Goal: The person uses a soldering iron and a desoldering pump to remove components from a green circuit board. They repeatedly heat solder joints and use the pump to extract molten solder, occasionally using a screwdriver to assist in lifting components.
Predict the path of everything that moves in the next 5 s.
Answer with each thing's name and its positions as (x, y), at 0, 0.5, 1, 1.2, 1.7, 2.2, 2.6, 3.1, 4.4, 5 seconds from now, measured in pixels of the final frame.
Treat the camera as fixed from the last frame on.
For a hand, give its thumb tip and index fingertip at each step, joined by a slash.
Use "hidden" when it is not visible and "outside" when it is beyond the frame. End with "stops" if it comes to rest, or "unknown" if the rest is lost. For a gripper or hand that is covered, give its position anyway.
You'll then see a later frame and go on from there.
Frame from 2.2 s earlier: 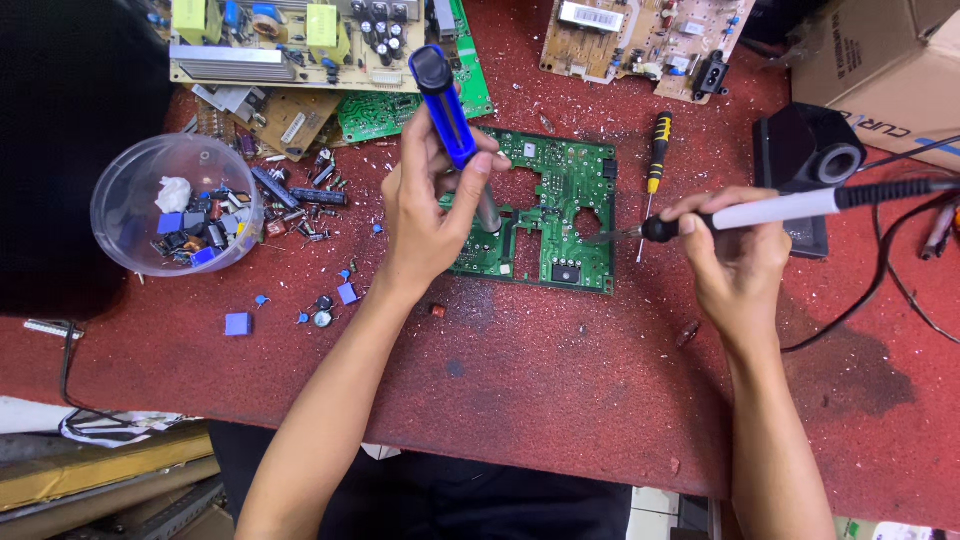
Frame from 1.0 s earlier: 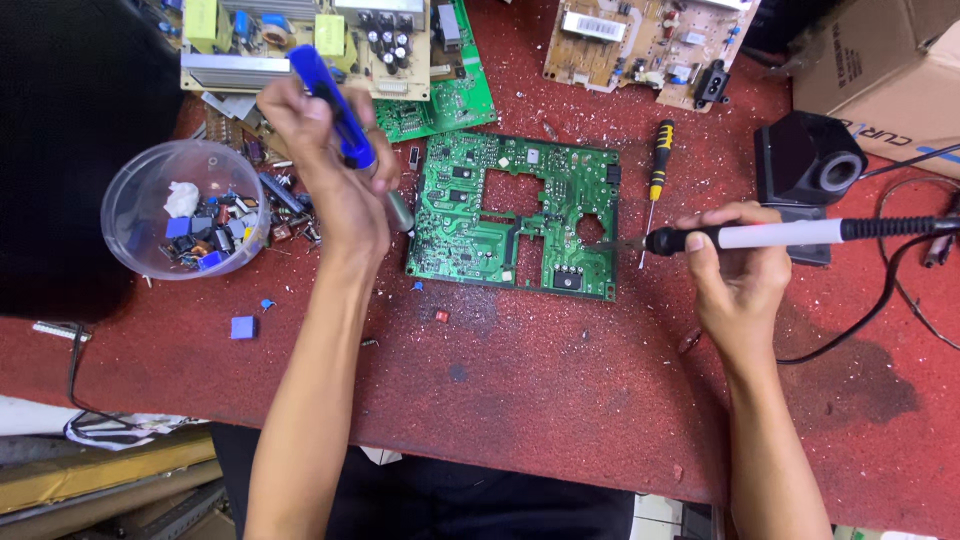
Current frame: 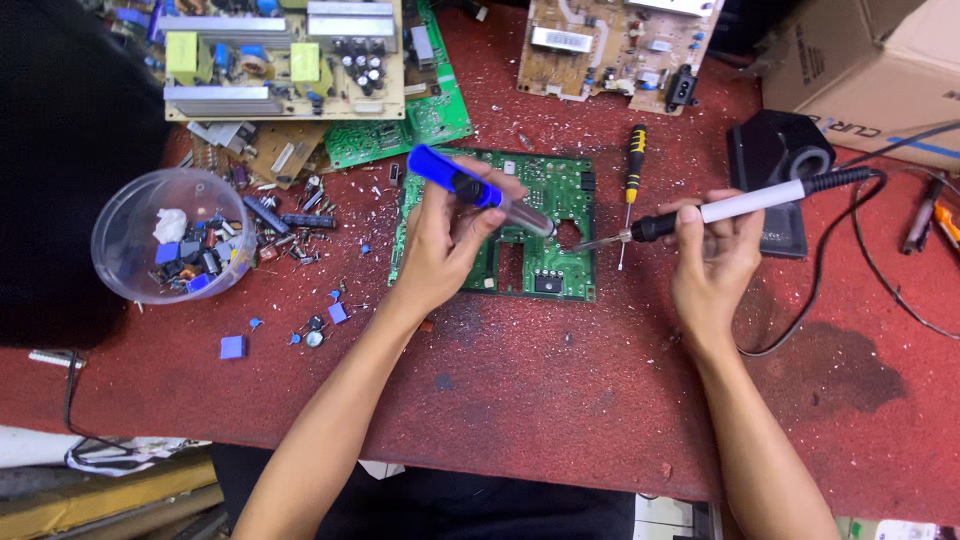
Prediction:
blue desoldering pump: (483, 192) (482, 196) (485, 198) (487, 197) (487, 196) (488, 196) (493, 200) (521, 209) (454, 185) (424, 175)
white and black soldering iron: (723, 208) (729, 214) (736, 213) (731, 216) (733, 213) (722, 203) (727, 198) (766, 203) (701, 219) (712, 201)
left hand: (505, 209)/(491, 168) (502, 211)/(488, 170) (505, 211)/(492, 180) (506, 212)/(494, 179) (504, 214)/(493, 178) (505, 214)/(496, 182) (510, 214)/(498, 180) (542, 228)/(535, 191) (485, 198)/(464, 162) (457, 185)/(429, 151)
right hand: (690, 210)/(711, 196) (691, 209)/(716, 200) (701, 206)/(724, 200) (695, 203)/(719, 197) (703, 207)/(723, 205) (689, 202)/(710, 194) (693, 194)/(713, 185) (740, 196)/(758, 196) (658, 215)/(682, 209) (675, 195)/(698, 186)

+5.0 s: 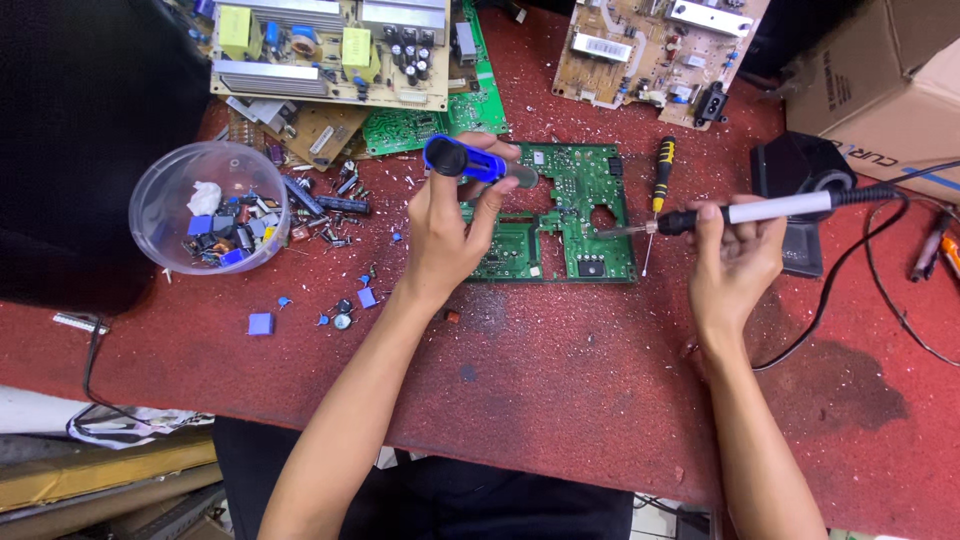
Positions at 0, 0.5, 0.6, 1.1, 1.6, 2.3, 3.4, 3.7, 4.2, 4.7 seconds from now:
blue desoldering pump: (483, 165) (475, 161) (478, 162) (476, 160) (480, 160) (451, 149) (416, 163) (394, 177) (401, 167) (446, 151)
white and black soldering iron: (747, 213) (747, 223) (746, 223) (746, 225) (733, 232) (738, 245) (729, 262) (733, 254) (730, 262) (730, 254)
left hand: (514, 177)/(492, 141) (504, 177)/(482, 142) (506, 180)/(486, 142) (505, 179)/(487, 142) (507, 179)/(490, 141) (486, 161)/(462, 115) (392, 127)/(422, 110) (302, 129)/(384, 169) (369, 124)/(332, 129) (462, 150)/(433, 100)
right hand: (711, 205)/(734, 198) (718, 216)/(736, 217) (716, 215)/(736, 217) (718, 217)/(739, 219) (685, 230)/(713, 228) (686, 244)/(703, 222) (690, 251)/(705, 244) (692, 241)/(705, 241) (686, 248)/(702, 249) (694, 244)/(709, 237)

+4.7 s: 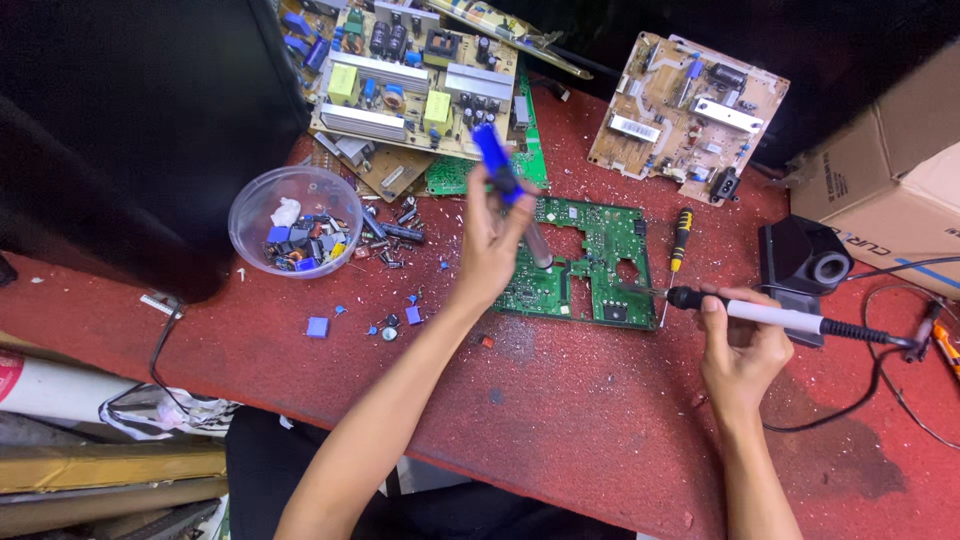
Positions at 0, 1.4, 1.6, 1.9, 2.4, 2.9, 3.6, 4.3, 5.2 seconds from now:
blue desoldering pump: (513, 195) (571, 227) (570, 224) (571, 226) (569, 225) (566, 221) (580, 235) (601, 247) (542, 202)
white and black soldering iron: (746, 310) (768, 288) (763, 287) (759, 285) (762, 286) (756, 293) (757, 297) (794, 299) (765, 295)
left hand: (528, 195)/(508, 154) (573, 237)/(570, 201) (574, 234)/(569, 197) (574, 237)/(570, 202) (571, 234)/(566, 202) (568, 228)/(561, 194) (586, 246)/(579, 212) (612, 269)/(608, 231) (558, 222)/(541, 185)
right hand: (714, 299)/(728, 294) (748, 274)/(748, 278) (742, 273)/(742, 277) (736, 271)/(737, 275) (740, 272)/(740, 276) (720, 279)/(732, 280) (717, 283)/(730, 283) (768, 282)/(777, 285) (735, 281)/(744, 283)

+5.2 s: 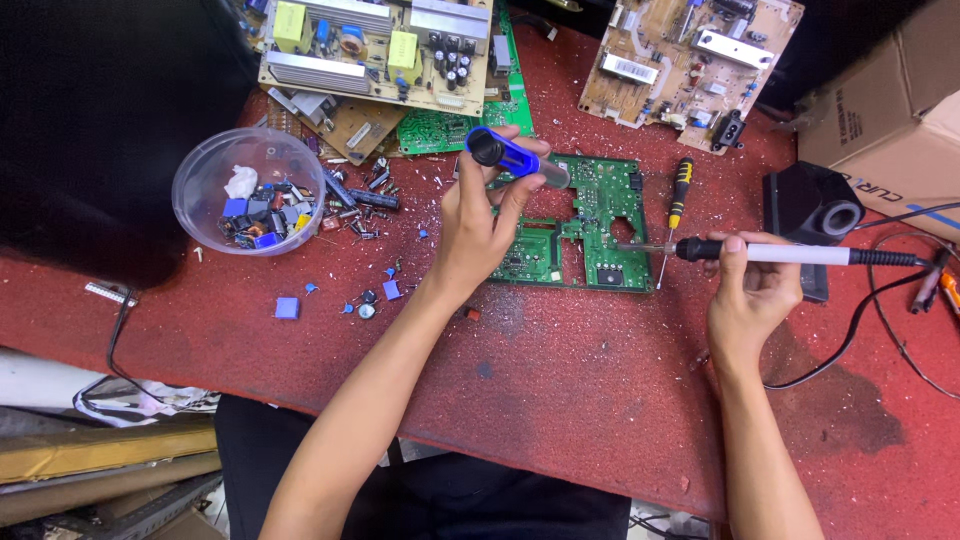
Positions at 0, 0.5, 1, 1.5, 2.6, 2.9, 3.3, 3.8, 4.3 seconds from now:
blue desoldering pump: (518, 159) (517, 159) (450, 134) (418, 156) (420, 136) (471, 134) (514, 153) (519, 159) (549, 180)
white and black soldering iron: (768, 252) (764, 250) (720, 198) (770, 245) (766, 275) (760, 275) (761, 276) (711, 340) (667, 361)
left hand: (537, 182)/(516, 139) (540, 184)/(519, 138) (460, 138)/(454, 98) (353, 122)/(423, 170) (424, 122)/(403, 97) (492, 143)/(477, 108) (530, 167)/(520, 127) (540, 174)/(527, 133) (576, 203)/(560, 163)
right hand: (736, 238)/(745, 240) (725, 233)/(739, 233) (663, 224)/(670, 204) (717, 243)/(725, 231) (732, 257)/(737, 256) (734, 258)/(735, 258) (735, 258)/(734, 258) (680, 317)/(690, 308) (641, 338)/(650, 336)

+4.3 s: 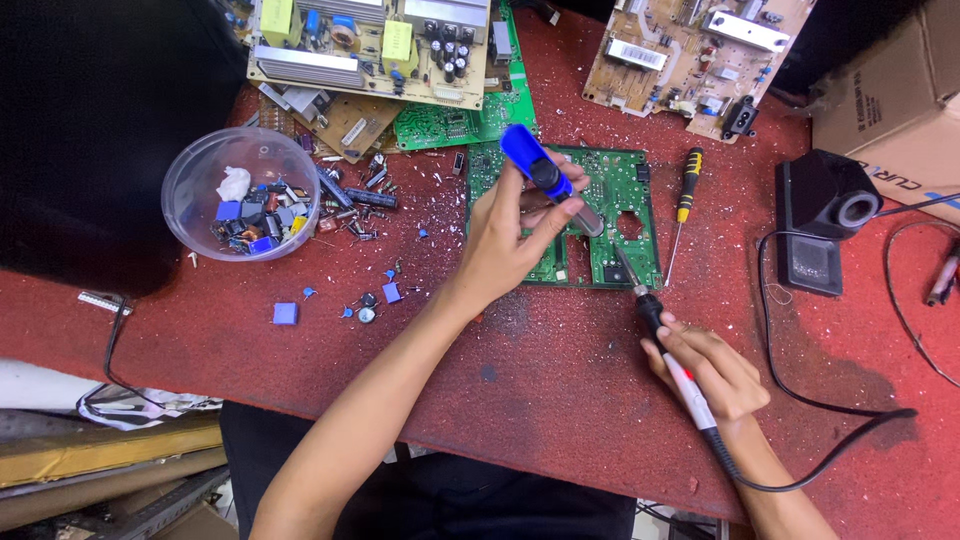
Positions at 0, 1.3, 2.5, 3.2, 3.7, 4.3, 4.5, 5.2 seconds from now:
white and black soldering iron: (675, 364) (677, 368) (650, 381) (682, 367) (702, 359) (702, 358) (702, 358) (712, 351)
right hand: (648, 341)/(658, 339) (646, 335)/(652, 337) (632, 351)/(632, 342) (654, 334)/(658, 333) (666, 327)/(675, 324) (669, 327)/(678, 327) (670, 326)/(679, 326) (676, 318)/(687, 318)

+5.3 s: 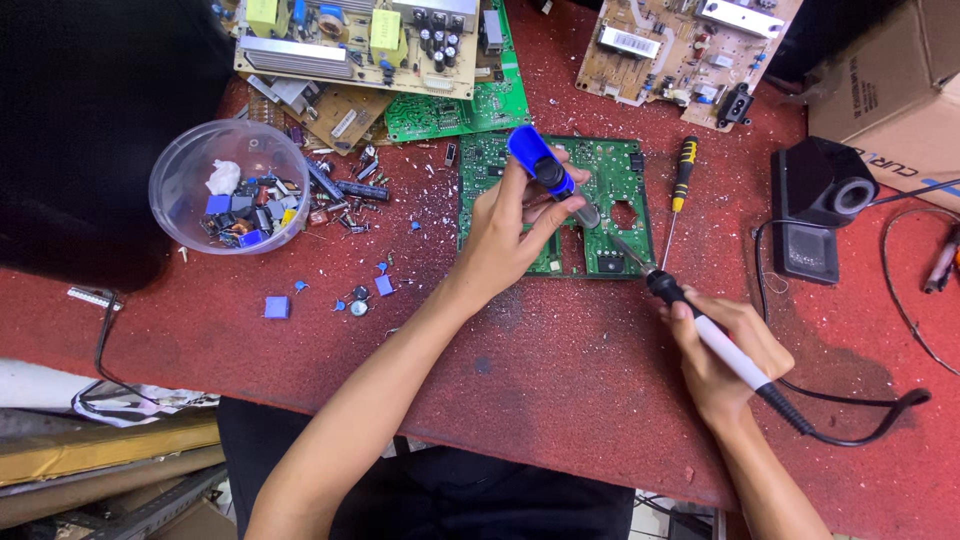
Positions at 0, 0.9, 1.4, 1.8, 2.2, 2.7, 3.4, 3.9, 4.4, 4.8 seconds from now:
blue desoldering pump: (554, 177) (559, 179) (559, 180) (562, 183) stops
white and black soldering iron: (713, 334) (726, 328) (696, 346) (736, 324) (718, 333) (748, 306) (759, 295) (758, 295) (699, 339) (739, 322)
left hand: (580, 204)/(564, 155) (580, 211)/(567, 163) (581, 213)/(565, 160) (578, 211)/(567, 159) (585, 213)/(574, 162) stops
right hand: (680, 300)/(691, 303) (695, 300)/(701, 297) (669, 317)/(678, 317) (705, 292)/(707, 291) (672, 303)/(687, 303) (712, 283)/(730, 284) (725, 272)/(743, 274) (724, 276)/(743, 278) (658, 309)/(677, 315) (693, 289)/(709, 298)

